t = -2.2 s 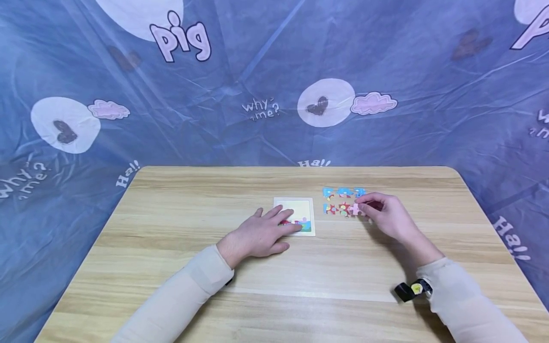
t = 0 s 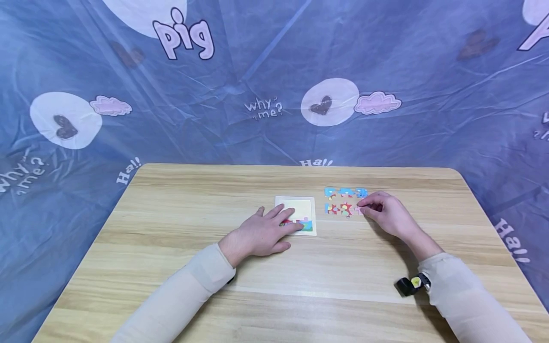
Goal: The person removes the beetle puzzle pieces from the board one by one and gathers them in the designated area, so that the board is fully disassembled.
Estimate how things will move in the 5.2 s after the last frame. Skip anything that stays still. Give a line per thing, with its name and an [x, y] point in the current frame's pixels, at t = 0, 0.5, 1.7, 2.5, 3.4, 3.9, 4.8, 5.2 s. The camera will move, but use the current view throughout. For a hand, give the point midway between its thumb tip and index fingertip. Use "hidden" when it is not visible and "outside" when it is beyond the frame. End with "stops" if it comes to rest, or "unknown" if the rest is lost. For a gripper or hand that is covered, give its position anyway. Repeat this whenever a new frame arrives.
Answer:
right hand: [367, 210] [366, 209] [351, 210] [308, 217] [295, 220] [291, 217] stops

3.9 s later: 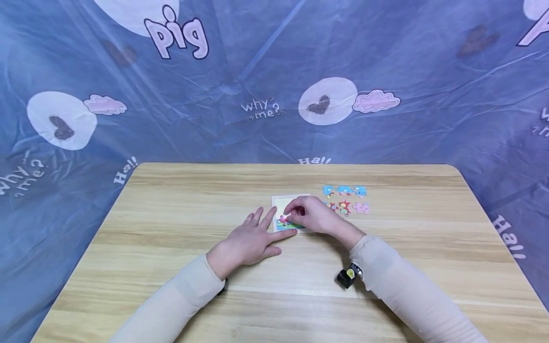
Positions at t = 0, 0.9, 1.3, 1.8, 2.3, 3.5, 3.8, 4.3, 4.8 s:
red, blue and green corner puzzle piece: [282, 223] [282, 223] [283, 224] [282, 224] [283, 224] [302, 214] [308, 214] [320, 216] [331, 221]
right hand: [291, 219] [289, 220] [289, 220] [290, 219] [288, 218] [308, 207] [314, 208] [326, 210] [337, 216]

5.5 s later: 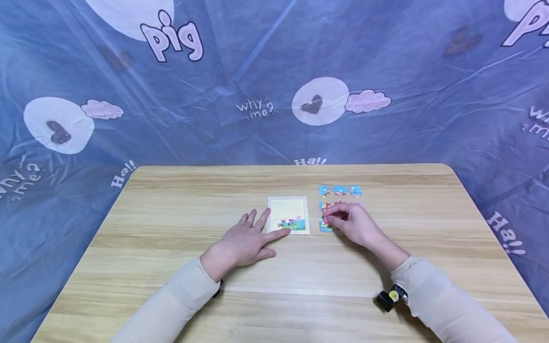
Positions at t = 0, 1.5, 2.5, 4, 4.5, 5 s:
right hand: [332, 219] [330, 218] [308, 213] [290, 224] stops

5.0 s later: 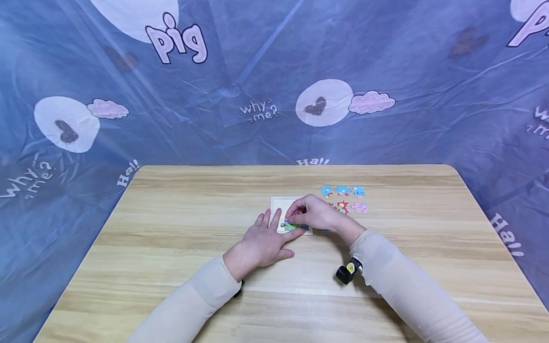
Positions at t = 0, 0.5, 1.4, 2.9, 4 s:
green edge puzzle piece: [290, 226] [290, 226] [301, 218] [336, 221] [346, 224]
right hand: [293, 223] [294, 221] [305, 211] [340, 217] [351, 220]

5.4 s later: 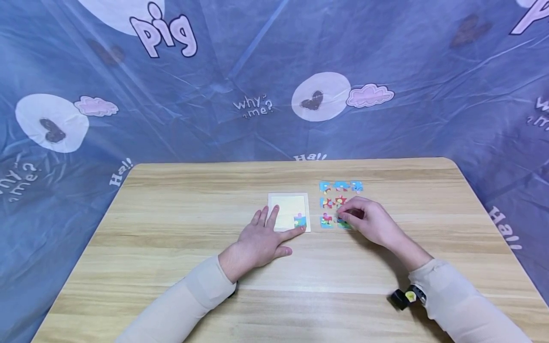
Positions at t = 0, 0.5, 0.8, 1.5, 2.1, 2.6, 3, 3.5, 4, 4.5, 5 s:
blue and green corner puzzle piece: [299, 221] [299, 221] [299, 221] [299, 221] [300, 222] [300, 222] [300, 222] [301, 218] [307, 214] [320, 213] [335, 215]
right hand: [347, 217] [332, 215] [324, 214] [311, 212] [305, 217] [305, 218] [304, 216] [307, 212] [313, 206] [327, 205] [342, 208]

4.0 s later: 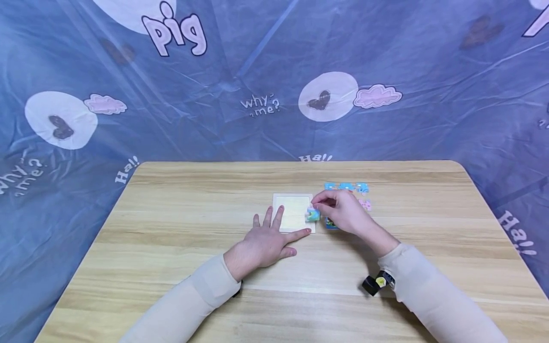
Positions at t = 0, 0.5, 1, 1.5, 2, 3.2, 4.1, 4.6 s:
blue and green corner puzzle piece: [312, 214] [326, 213] [341, 216] [352, 218] [361, 220] [368, 225] stops
right hand: [319, 207] [332, 206] [347, 209] [360, 210] [370, 212] [374, 217] stops

